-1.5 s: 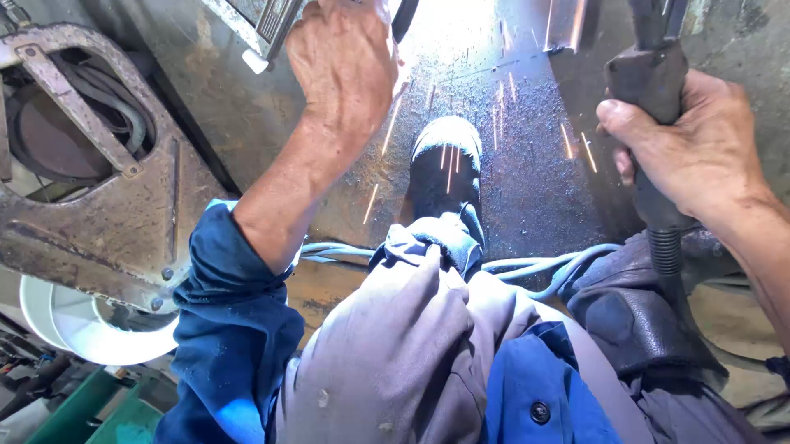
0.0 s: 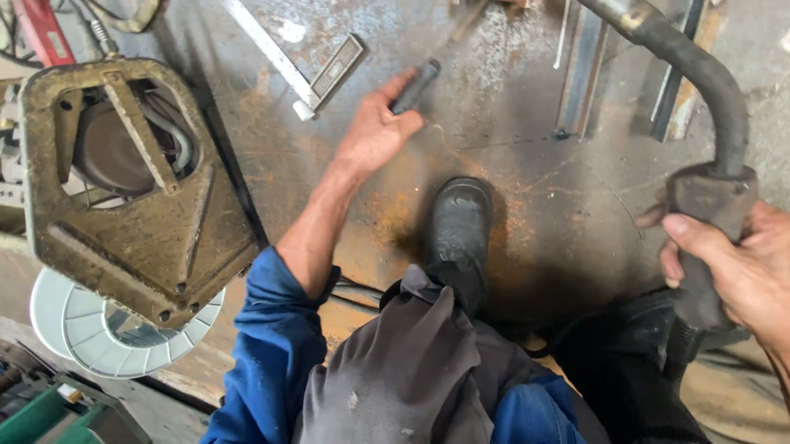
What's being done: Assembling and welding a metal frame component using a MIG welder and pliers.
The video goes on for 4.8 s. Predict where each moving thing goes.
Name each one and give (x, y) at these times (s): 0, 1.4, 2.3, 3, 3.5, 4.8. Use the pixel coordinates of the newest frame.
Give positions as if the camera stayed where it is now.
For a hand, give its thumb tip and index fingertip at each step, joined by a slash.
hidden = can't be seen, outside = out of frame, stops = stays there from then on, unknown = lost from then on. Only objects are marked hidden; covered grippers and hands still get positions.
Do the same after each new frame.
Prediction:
MIG welding torch: (712, 197) (679, 191) (657, 170) (665, 180) (659, 186) (634, 201)
dark-handled long-nose pliers: (430, 70) (433, 73) (397, 98) (441, 106) (427, 77) (439, 135)
small H-shaped steel bracket: (500, 4) (438, 24) (438, 24) (438, 24) (462, 9) (444, 52)
left hand: (413, 121)/(408, 71) (425, 105)/(452, 107) (376, 140)/(377, 127) (424, 145)/(450, 125) (428, 111)/(421, 117) (436, 181)/(431, 137)
right hand: (672, 220)/(658, 214) (648, 217)/(644, 206) (625, 196)/(624, 192) (634, 204)/(632, 204) (627, 213)/(623, 212) (606, 228)/(609, 231)

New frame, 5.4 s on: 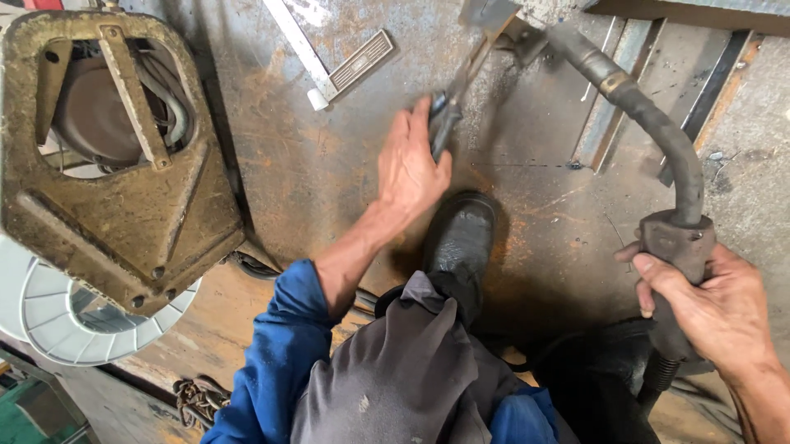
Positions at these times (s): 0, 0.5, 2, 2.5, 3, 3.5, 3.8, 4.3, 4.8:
MIG welding torch: (678, 238) (656, 217) (651, 198) (678, 187) (693, 193) (688, 201) (645, 196) (654, 179) (653, 177)
dark-handled long-nose pliers: (449, 101) (457, 89) (460, 100) (454, 91) (435, 93) (440, 103) (441, 97) (442, 93) (433, 67)
small H-shaped steel bracket: (509, 27) (550, 33) hidden hidden outside (522, 21) (517, 12) outside outside
left hand: (434, 156)/(421, 102) (433, 138)/(428, 74) (463, 135)/(440, 87) (451, 132)/(425, 77) (434, 135)/(429, 98) (437, 147)/(451, 113) (438, 141)/(450, 109) (446, 137)/(453, 116) (437, 87)/(445, 106)
right hand: (643, 259)/(641, 246) (627, 238)/(624, 242) (622, 217)/(621, 225) (647, 213)/(634, 211) (661, 212)/(648, 211) (655, 224)/(646, 215) (615, 222)/(612, 209) (621, 203)/(619, 202) (618, 200)/(616, 205)

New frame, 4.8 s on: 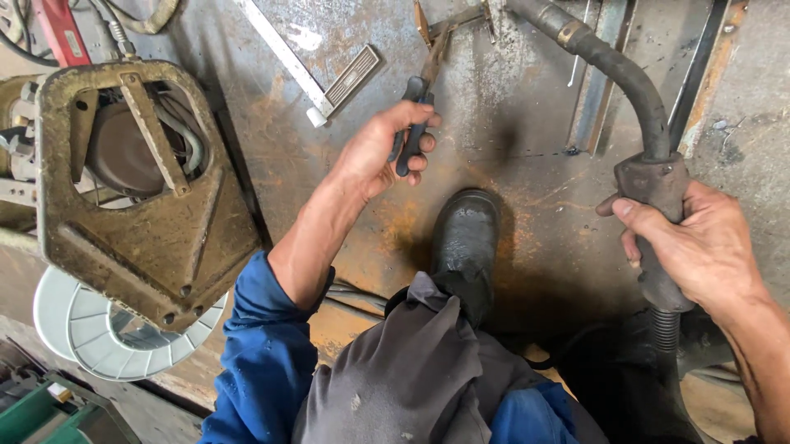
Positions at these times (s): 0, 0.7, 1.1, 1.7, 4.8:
MIG welding torch: (652, 180) (661, 184) (671, 185) (684, 208) (710, 171)
dark-handled long-nose pliers: (421, 90) (437, 108) (430, 110) (387, 122) hidden
small H-shaped steel bracket: (457, 20) (471, 15) (471, 29) (471, 101) hidden
left hand: (426, 110)/(438, 125) (448, 147)/(423, 130) (429, 151)/(405, 118) (362, 126)/(384, 101) unknown
right hand: (618, 206)/(617, 211) (628, 209)/(627, 205) (636, 208)/(633, 204) (651, 236)/(643, 237) (678, 204)/(669, 206)

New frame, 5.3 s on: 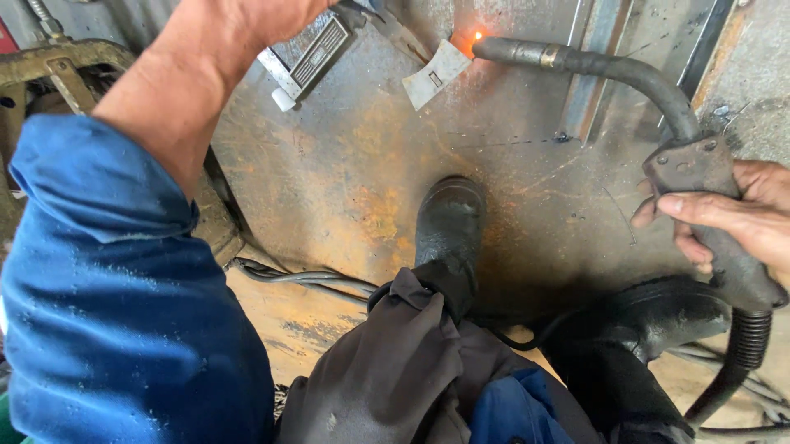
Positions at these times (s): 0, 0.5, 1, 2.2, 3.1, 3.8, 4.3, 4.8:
MIG welding torch: (691, 170) (677, 199) (683, 224) (482, 242) stops
dark-handled long-nose pliers: hidden (366, 64) (381, 157) (441, 157) outside outside outside (680, 268)
small H-shaped steel bracket: hidden (449, 100) (473, 137) (489, 81) outside outside hidden hidden
right hand: (667, 202)/(653, 200) (652, 226)/(640, 216) (653, 252)/(643, 236) (626, 338)/(648, 296) (715, 300)/(642, 263) (788, 310)/(691, 274) outside/(763, 270) (667, 338)/(631, 306)

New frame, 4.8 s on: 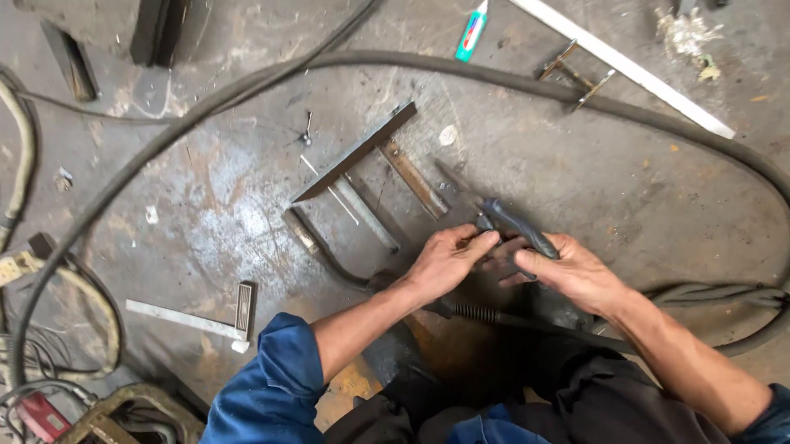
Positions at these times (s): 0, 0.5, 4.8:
dark-handled long-nose pliers: (489, 208) (563, 177) hidden
left hand: (493, 237)/(488, 246) (512, 254)/(503, 230) (504, 254)/(500, 242)
right hand: (520, 252)/(499, 250) (549, 199)/(565, 195) unknown

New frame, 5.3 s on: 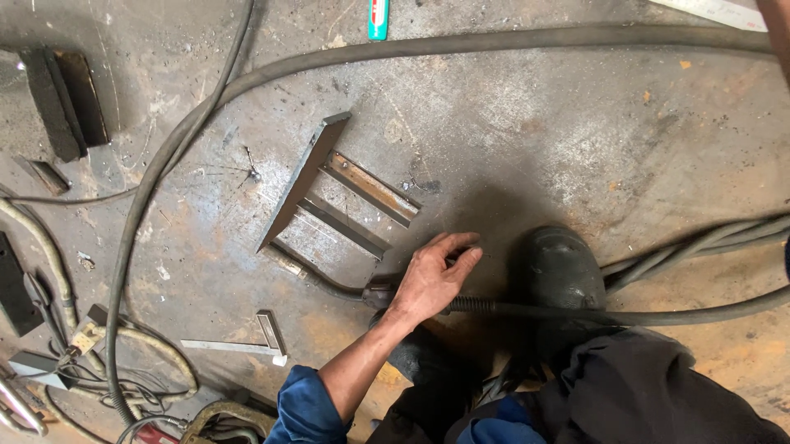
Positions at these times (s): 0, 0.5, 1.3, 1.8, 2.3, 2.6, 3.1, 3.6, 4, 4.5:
dark-handled long-nose pliers: hidden outside (545, 10) (525, 5) (522, 46) (497, 53) (510, 45) (497, 66) (485, 66) (497, 50)
left hand: (479, 253)/(476, 238) (478, 259)/(476, 242) (485, 217)/(473, 190) (496, 215)/(481, 188) stops

